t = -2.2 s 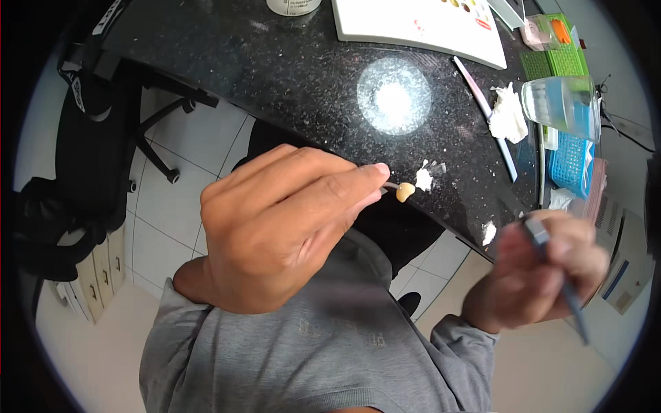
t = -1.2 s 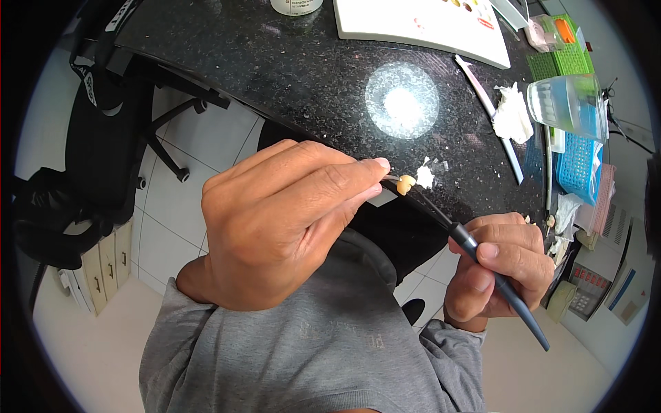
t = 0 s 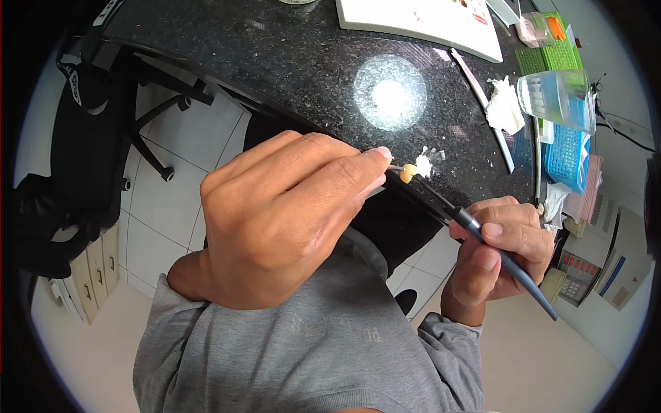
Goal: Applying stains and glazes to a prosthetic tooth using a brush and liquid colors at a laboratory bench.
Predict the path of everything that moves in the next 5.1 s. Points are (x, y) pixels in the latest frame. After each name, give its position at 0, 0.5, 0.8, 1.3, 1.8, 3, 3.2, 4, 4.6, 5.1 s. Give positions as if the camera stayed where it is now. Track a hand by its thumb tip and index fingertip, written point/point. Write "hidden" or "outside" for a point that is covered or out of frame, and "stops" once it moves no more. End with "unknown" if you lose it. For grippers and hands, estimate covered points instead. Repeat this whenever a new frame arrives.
dark-handled fine brush: (483, 237) (585, 156) (570, 101) (561, 101) (493, 243) (483, 236) (481, 246) (501, 259) (552, 214) (544, 179)
metal forceps with prosthetic tooth: (399, 169) (389, 175) (388, 177) (385, 181) (394, 170) (392, 170) (388, 171) (334, 192) (384, 278) (431, 286)
left hand: (358, 173)/(377, 156) (361, 176)/(376, 158) (363, 177)/(378, 156) (355, 183)/(372, 163) (354, 172)/(372, 154) (346, 172)/(365, 158) (348, 174)/(365, 159) (341, 165)/(355, 151) (393, 254)/(406, 246) (442, 269)/(437, 260)
right hand: (482, 257)/(496, 225) (570, 136)/(577, 122) (536, 72)/(540, 63) (530, 73)/(534, 65) (487, 250)/(509, 233) (464, 238)/(488, 226) (458, 239)/(484, 232) (474, 242)/(507, 250) (543, 232)/(558, 218) (537, 219)/(536, 217)

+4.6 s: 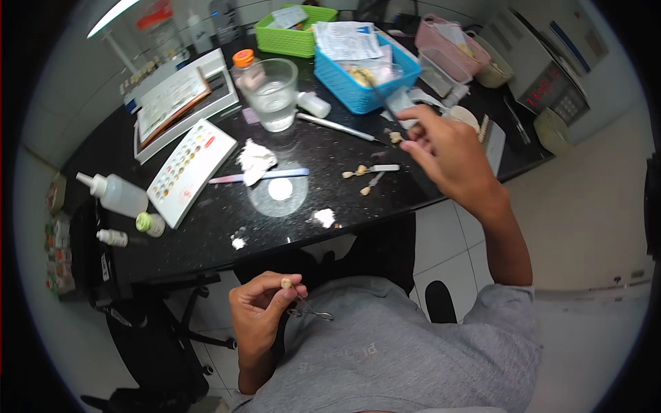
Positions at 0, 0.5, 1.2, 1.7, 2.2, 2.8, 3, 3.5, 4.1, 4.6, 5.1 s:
dark-handled fine brush: (399, 126) (363, 122) (373, 138) stops
metal forceps with prosthetic tooth: (304, 305) (334, 286) (480, 237) (499, 209) (496, 207) (494, 203) (494, 203) (477, 255) (403, 284) stops
tooth shade tab: hidden (484, 144) (484, 144) (484, 144) (484, 144) (470, 138) (467, 133) (528, 169) (400, 246) (389, 248) (393, 245)
left hand: (295, 288)/(297, 278) (319, 273)/(320, 268) (474, 224)/(477, 222) (495, 200)/(498, 195) (493, 198)/(495, 191) (491, 191)/(493, 187) (491, 192)/(493, 187) (473, 242)/(476, 237) (391, 263)/(401, 261) stops
right hand: (410, 145)/(406, 121) (397, 145)/(398, 143) (498, 154)/(498, 139) (480, 149)/(479, 139) (476, 151)/(476, 145) (469, 142)/(468, 138) (466, 134)/(467, 131) (526, 173)/(525, 165) (404, 247)/(402, 241) (397, 248)/(395, 238) (400, 248)/(399, 236)

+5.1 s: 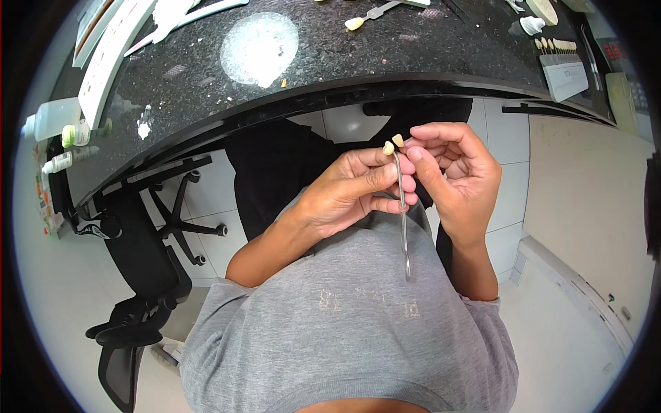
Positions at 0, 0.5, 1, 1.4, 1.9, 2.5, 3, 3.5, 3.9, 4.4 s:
dark-handled fine brush: outside outside outside outside hidden hidden hidden (73, 47) stops
metal forceps with prosthetic tooth: (402, 206) (381, 219) (252, 211) (180, 196) (156, 202) (144, 193) (141, 197) (141, 206) (144, 205) (139, 202)
tooth shade tab: (405, 142) (464, 26) outside stops
left hand: (390, 165)/(410, 169) (365, 188)/(380, 183) (223, 190)/(242, 182) (158, 191)/(165, 185) (140, 203)/(139, 193) (140, 201)/(146, 185) (141, 209)/(140, 192) (147, 216)/(137, 199) (151, 217)/(138, 201) (146, 215)/(134, 198)
right hand: (416, 150)/(418, 131) (487, 35)/(486, 19) outside outside unknown

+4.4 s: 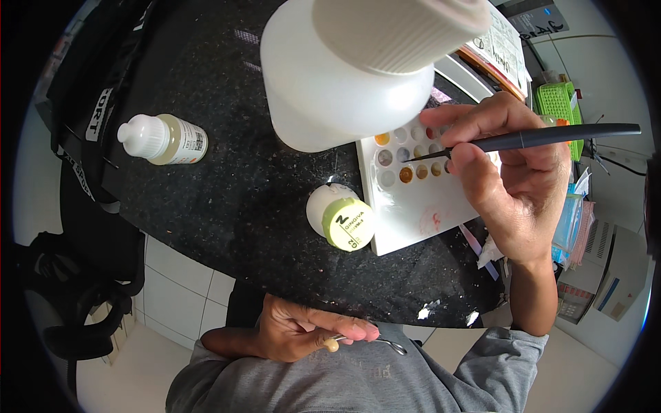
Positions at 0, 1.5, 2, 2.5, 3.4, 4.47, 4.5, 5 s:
dark-handled fine brush: (519, 139) (463, 348) stops
metal forceps with prosthetic tooth: (367, 339) (424, 346) stops
left hand: (341, 339)/(357, 331) (418, 326)/(428, 323) stops
right hand: (468, 154)/(457, 147) (451, 349)/(471, 343) (448, 347)/(465, 343) stops

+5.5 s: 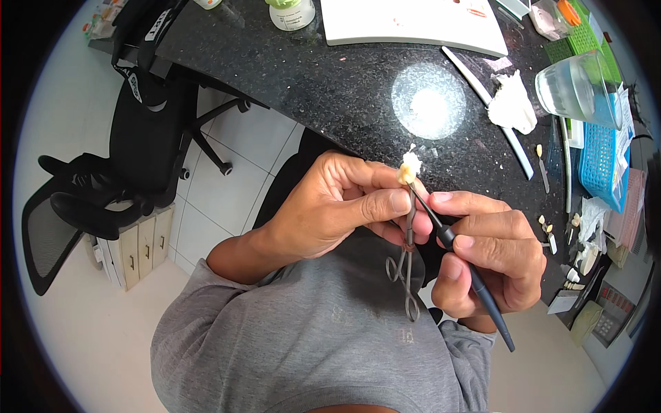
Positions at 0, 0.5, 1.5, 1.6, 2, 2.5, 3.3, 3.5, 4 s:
right hand: (433, 244)/(463, 236) (437, 244)/(467, 239) (434, 234)/(464, 235) (436, 234)/(465, 235) (433, 233)/(461, 230) (431, 232)/(458, 228) (435, 238)/(462, 233) (438, 239)/(461, 238) (455, 247)/(482, 237)

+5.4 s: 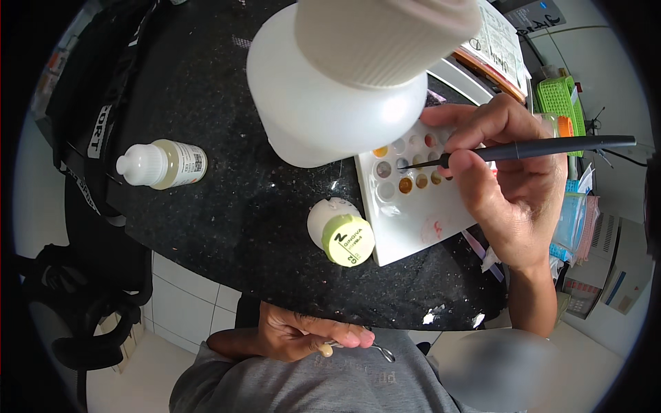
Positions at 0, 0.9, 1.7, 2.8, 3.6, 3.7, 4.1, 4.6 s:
dark-handled fine brush: (516, 151) (532, 170) (477, 354) (469, 358) (493, 346) (487, 348) (477, 352) (476, 351)
metal forceps with prosthetic tooth: (359, 345) (360, 343) (433, 353) hidden (429, 320) stops
left hand: (332, 348)/(351, 341) (336, 342)/(353, 333) (436, 325)/(442, 318) unknown
right hand: (464, 165)/(462, 161) (496, 176)/(486, 161) (466, 349)/(482, 345) (456, 349)/(471, 348) (481, 349)/(494, 338) (470, 346)/(489, 341) (462, 346)/(482, 344) (461, 344)/(480, 343)

